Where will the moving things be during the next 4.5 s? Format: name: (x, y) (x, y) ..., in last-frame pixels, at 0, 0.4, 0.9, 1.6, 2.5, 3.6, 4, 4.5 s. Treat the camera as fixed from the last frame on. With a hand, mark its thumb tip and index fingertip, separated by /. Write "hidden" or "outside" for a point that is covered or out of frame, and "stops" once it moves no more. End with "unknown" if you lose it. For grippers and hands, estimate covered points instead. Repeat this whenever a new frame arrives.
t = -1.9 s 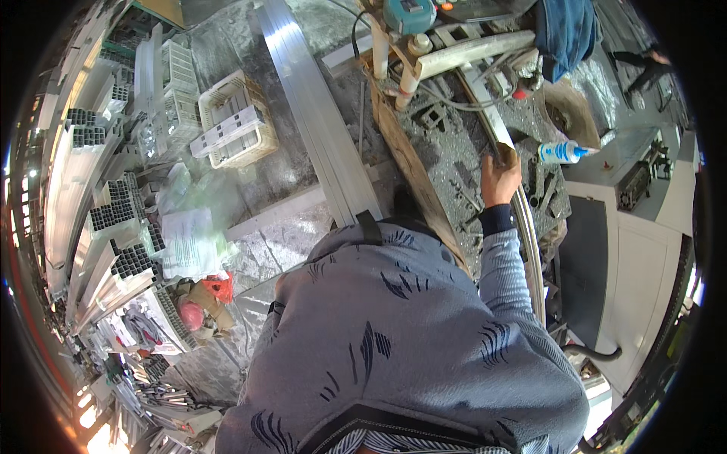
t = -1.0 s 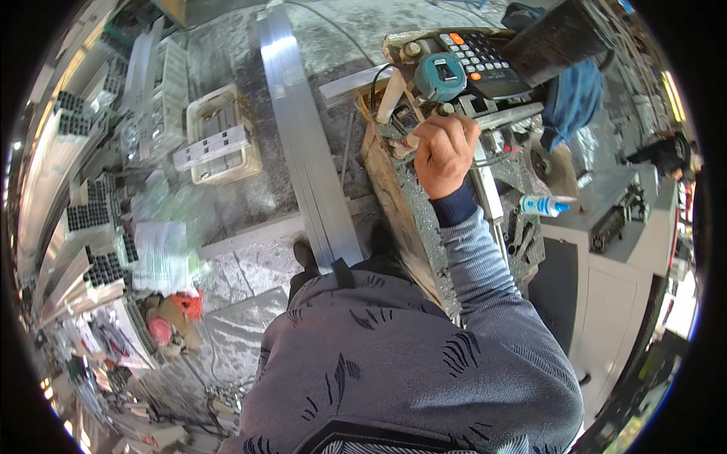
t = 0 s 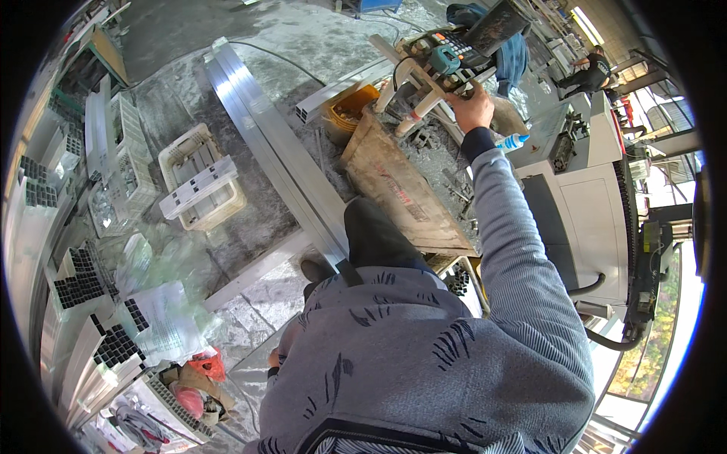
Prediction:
left hand: (281, 342)/(280, 342) (280, 344)/(280, 342) (283, 341)/(282, 340) (229, 304)/(227, 303) (211, 225)/(212, 232) (130, 242)/(132, 245) (127, 247)/(128, 249) (118, 219)/(119, 224)
right hand: (448, 93)/(469, 81) (451, 94)/(466, 75) (457, 92)/(466, 75) (446, 105)/(468, 89) (497, 137)/(497, 146) (335, 308)/(347, 302) (268, 267)/(279, 263) (232, 251)/(238, 249)

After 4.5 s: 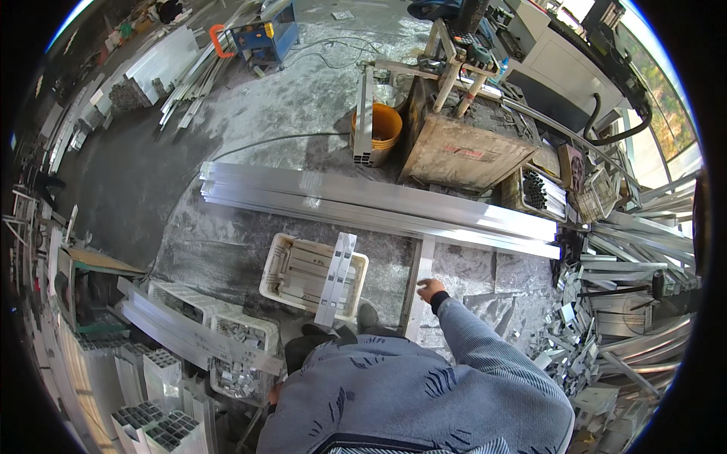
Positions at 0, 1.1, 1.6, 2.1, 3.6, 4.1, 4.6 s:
left hand: (281, 373)/(285, 377) (254, 366)/(255, 365) (266, 396)/(268, 398) (235, 363)/(237, 365) (134, 241)/(133, 246) (134, 123)/(138, 116) (171, 116)/(176, 115)
right hand: (417, 290)/(416, 286) (461, 353)/(467, 342) (421, 266)/(420, 258) (376, 274)/(377, 269) (163, 164)/(170, 159) (125, 127)/(130, 121) (178, 109)/(184, 110)

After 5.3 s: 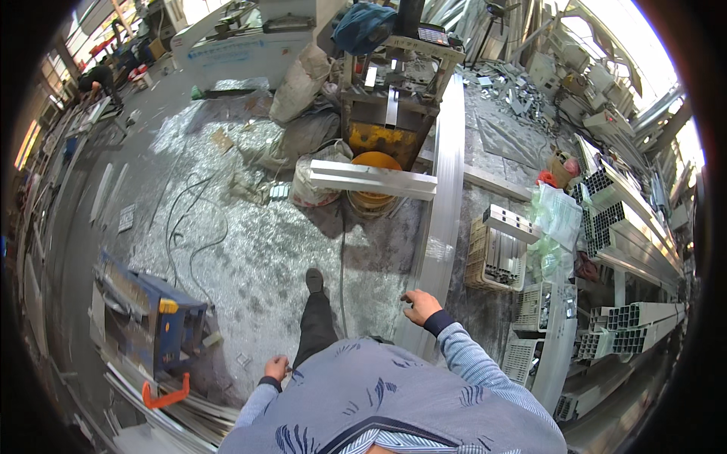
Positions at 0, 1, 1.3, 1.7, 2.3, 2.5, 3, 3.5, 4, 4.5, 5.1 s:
square aluminum tube with punched holes: (392, 104) (392, 104) (392, 104) (392, 104) (392, 104) (392, 104) (392, 104) (392, 105) (398, 89) stops
left hand: (285, 357)/(286, 358) (299, 272)/(291, 274) (311, 265)/(306, 272) (315, 253)/(311, 260) (312, 254)/(308, 260) (309, 253)/(305, 259) (302, 248)/(298, 252) (376, 157)/(367, 164) (385, 149)/(382, 155) (385, 151)/(380, 155) (396, 141)/(391, 145)
right hand: (405, 310)/(403, 300) (470, 67)/(465, 57) (461, 53)/(453, 43) (455, 54)/(446, 45) (456, 52)/(450, 41) (460, 76)/(456, 64) (444, 252)/(445, 253) (449, 249)/(448, 248) (448, 256)/(448, 255) (447, 226)/(444, 225) (433, 175)/(429, 173)

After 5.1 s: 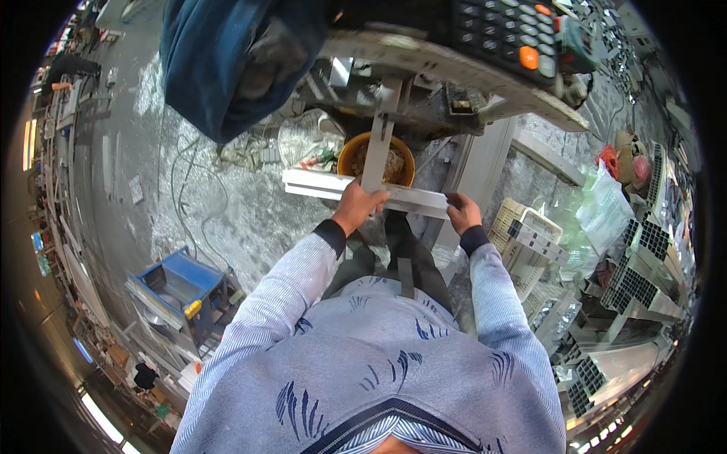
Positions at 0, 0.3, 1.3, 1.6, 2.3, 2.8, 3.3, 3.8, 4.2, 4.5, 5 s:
square aluminum tube with punched holes: (383, 131) (371, 138) (374, 132) (376, 128) (382, 125) (382, 124) (380, 125) (381, 124) (380, 134) (362, 174) (366, 162)
left hand: (388, 192)/(382, 190) (396, 188)/(394, 188) (399, 188)/(397, 181) (401, 185)/(398, 187) (402, 181)/(399, 177) (405, 183)/(398, 175) (406, 184)/(398, 178) (408, 184)/(399, 178) (402, 195)/(397, 188) (383, 251)/(378, 241) (386, 232)/(382, 226)
right hand: (448, 208)/(446, 196) (406, 192)/(404, 182) (473, 127)/(478, 100) (472, 129)/(475, 102) (386, 141)/(392, 128) (381, 132)/(381, 137) (381, 129)/(381, 133) (381, 130)/(382, 134) (381, 141)/(380, 148) (365, 206)/(368, 204) (365, 185)/(368, 178)

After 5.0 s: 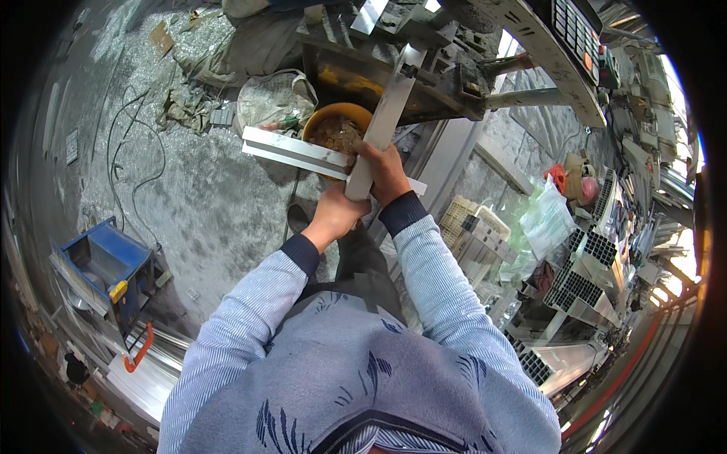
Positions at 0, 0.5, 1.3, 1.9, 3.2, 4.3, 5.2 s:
square aluminum tube with punched holes: (391, 109) (387, 111) (385, 116) (392, 105) (395, 109) (384, 147) (382, 140)
left hand: (364, 205)/(359, 198) (366, 208)/(358, 201) (366, 204)/(359, 202) (370, 206)/(362, 200) (374, 201)/(366, 199) (346, 267)/(339, 251) (356, 256)/(345, 249)
right hand: (359, 145)/(358, 140) (464, 112)/(480, 92) (465, 113)/(475, 86) (376, 103)/(376, 104) (382, 101)/(381, 108) (351, 174)/(353, 175) (369, 153)/(369, 146)

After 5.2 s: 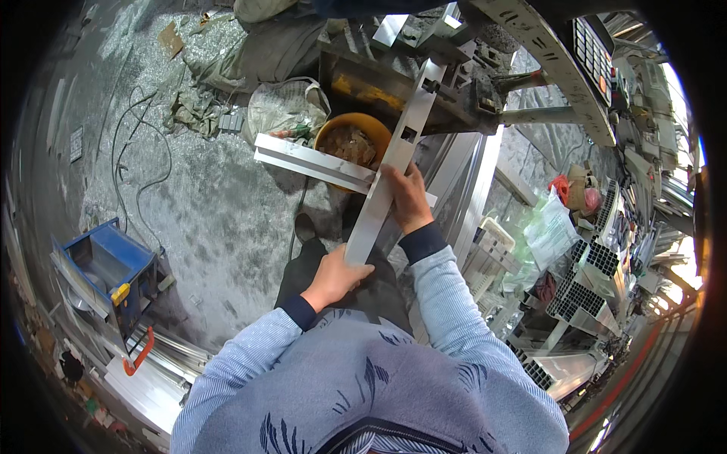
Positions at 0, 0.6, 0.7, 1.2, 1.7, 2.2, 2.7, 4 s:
square aluminum tube with punched holes: (399, 153) (397, 155) (398, 153) (399, 153) (400, 153) (401, 153) (401, 154) (381, 181)
left hand: (370, 267)/(359, 260) (368, 267)/(359, 261) (368, 267)/(359, 262) (369, 266)/(360, 263) (371, 265)/(361, 261) (374, 264)/(361, 259) (374, 265)/(362, 259) (338, 297)/(330, 286)
right hand: (386, 165)/(385, 158) (481, 123)/(495, 103) (480, 124)/(494, 101) (481, 129)/(491, 102) (416, 118)/(427, 109) (404, 105)/(406, 108) (404, 107)/(404, 111) (379, 148)/(378, 151)

